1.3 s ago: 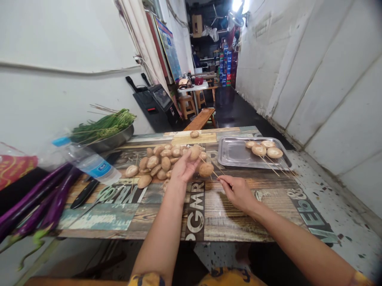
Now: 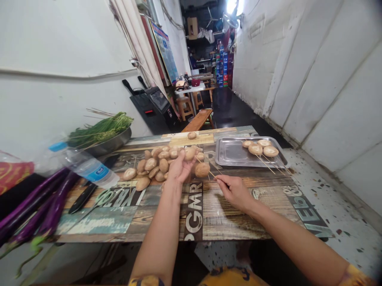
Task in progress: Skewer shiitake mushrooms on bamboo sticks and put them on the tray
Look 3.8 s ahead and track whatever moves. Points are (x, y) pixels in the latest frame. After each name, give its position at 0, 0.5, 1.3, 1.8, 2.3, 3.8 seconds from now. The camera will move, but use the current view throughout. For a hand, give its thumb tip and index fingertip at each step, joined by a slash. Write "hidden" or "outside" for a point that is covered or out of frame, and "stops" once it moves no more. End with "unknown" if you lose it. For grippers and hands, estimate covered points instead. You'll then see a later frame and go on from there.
pale shiitake mushroom: (189, 154) (192, 154) (192, 154) (194, 154) (194, 153) (197, 153)
left hand: (185, 151)/(189, 149) (186, 151)/(188, 149) (186, 152)/(189, 148) (190, 153)/(191, 150) (189, 151)/(193, 149) (199, 152)/(206, 152)

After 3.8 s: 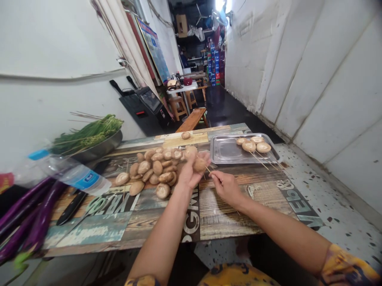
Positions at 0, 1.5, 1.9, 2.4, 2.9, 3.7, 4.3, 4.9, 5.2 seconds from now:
brown shiitake mushroom: (199, 164) (205, 172) (206, 168) (203, 163) (187, 162) (184, 161) stops
pale shiitake mushroom: (191, 153) (195, 159) (199, 156) (197, 152) (183, 151) (178, 152) stops
bamboo skewer: (209, 171) (213, 178) (214, 174) (214, 174) (200, 177) (200, 169) stops
left hand: (193, 152)/(201, 151) (190, 151)/(194, 151) (188, 149)/(200, 150) (190, 151)/(202, 150) (176, 150)/(189, 149) (172, 152)/(182, 147) stops
right hand: (213, 176)/(208, 178) (213, 178)/(212, 186) (215, 173)/(210, 176) (217, 169)/(214, 174) unknown

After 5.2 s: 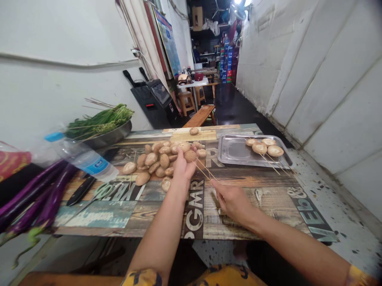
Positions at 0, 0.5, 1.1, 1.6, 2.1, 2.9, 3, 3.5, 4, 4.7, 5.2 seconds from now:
brown shiitake mushroom: (190, 156) (194, 156) (199, 158) (201, 156) (196, 163) (199, 164) (201, 164) (202, 164) (203, 165) (209, 167) (203, 165)
pale shiitake mushroom: (186, 147) (188, 147) (193, 147) (195, 147) (188, 153) (192, 153) (194, 153) (195, 153) (196, 153) (203, 154) (195, 153)
bamboo skewer: (206, 168) (207, 169) (211, 171) (214, 168) (206, 170) (210, 172) (212, 171) (212, 172) (212, 172) (218, 174) (213, 172)
bamboo skewer: (205, 175) (206, 176) (208, 176) (211, 172) (205, 174) (208, 176) (209, 176) (210, 175) (209, 176) (213, 176) (209, 177)
left hand: (179, 147)/(189, 143) (183, 147)/(191, 144) (187, 148)/(198, 146) (186, 147)/(202, 145) (174, 147)/(189, 146) (178, 147)/(193, 146) (180, 147)/(194, 146) unknown
right hand: (218, 192)/(210, 181) (218, 193)/(210, 181) (218, 192)/(211, 181) (220, 186)/(212, 176) (218, 187)/(208, 179) (220, 190)/(213, 181) (219, 188)/(213, 181) (217, 186)/(213, 180) (221, 191)/(214, 188) (218, 185)/(215, 186) (218, 187)/(215, 190)

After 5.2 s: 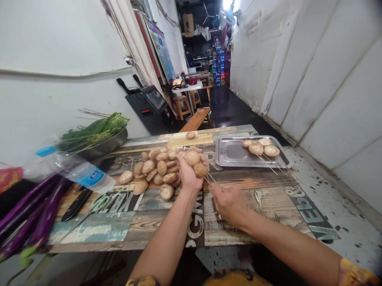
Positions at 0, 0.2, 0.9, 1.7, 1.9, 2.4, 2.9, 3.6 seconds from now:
brown shiitake mushroom: (201, 170) (203, 171) (202, 171) (209, 173) (210, 173) (210, 172) (211, 173) (204, 168)
pale shiitake mushroom: (192, 158) (194, 158) (195, 159) (202, 160) (205, 161) (204, 161) (206, 161) (197, 158)
bamboo skewer: (211, 176) (212, 178) (211, 178) (217, 180) (217, 180) (217, 180) (218, 179) (214, 177)
left hand: (179, 152)/(196, 151) (183, 151)/(196, 152) (187, 153)/(198, 154) (193, 152)/(205, 154) (197, 152)/(205, 154) (196, 154)/(210, 160) (197, 155)/(211, 161) (189, 154)/(200, 155)

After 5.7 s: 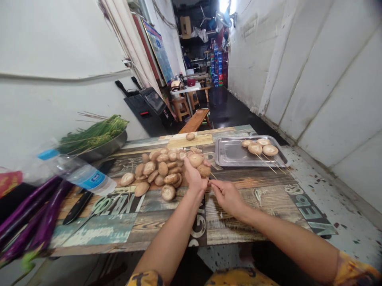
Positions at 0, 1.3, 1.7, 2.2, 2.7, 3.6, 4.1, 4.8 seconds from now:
bamboo skewer: hidden (244, 158) (255, 168) stops
bamboo skewer: (209, 182) (239, 160) (250, 169) stops
right hand: (213, 185)/(209, 192) (240, 161)/(241, 155) (226, 169)/(228, 169) (215, 183)/(216, 176) (231, 182)/(229, 177) (226, 174)/(223, 173) (219, 178)/(213, 173) (219, 180)/(213, 174)

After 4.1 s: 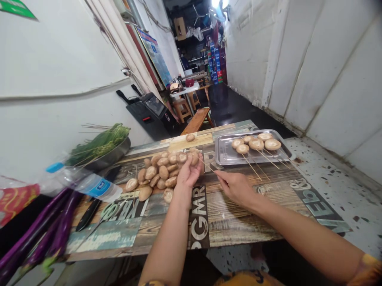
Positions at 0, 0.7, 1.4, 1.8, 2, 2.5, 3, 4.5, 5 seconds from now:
small shiitake mushroom: (193, 158) (193, 158) (194, 158) (197, 158) (198, 158) (212, 162) (208, 160) (204, 169) (198, 169)
bamboo skewer: (214, 170) (214, 173) (214, 172) (214, 172) (215, 171) (230, 183) (219, 169) (217, 169) (219, 176)
left hand: (192, 156)/(193, 153) (191, 156)/(192, 153) (193, 156)/(194, 154) (196, 156)/(197, 155) (197, 157)/(198, 154) (208, 157)/(210, 158) (201, 156)/(207, 154) (205, 158)/(207, 160) (205, 157)/(206, 160)
right hand: (219, 178)/(213, 174) (219, 180)/(213, 174) (220, 180)/(215, 178) (219, 178)/(213, 176) (219, 177)/(212, 175) (220, 170)/(214, 172) (219, 170)/(215, 172) (217, 174)/(212, 172) (131, 212)/(139, 207)

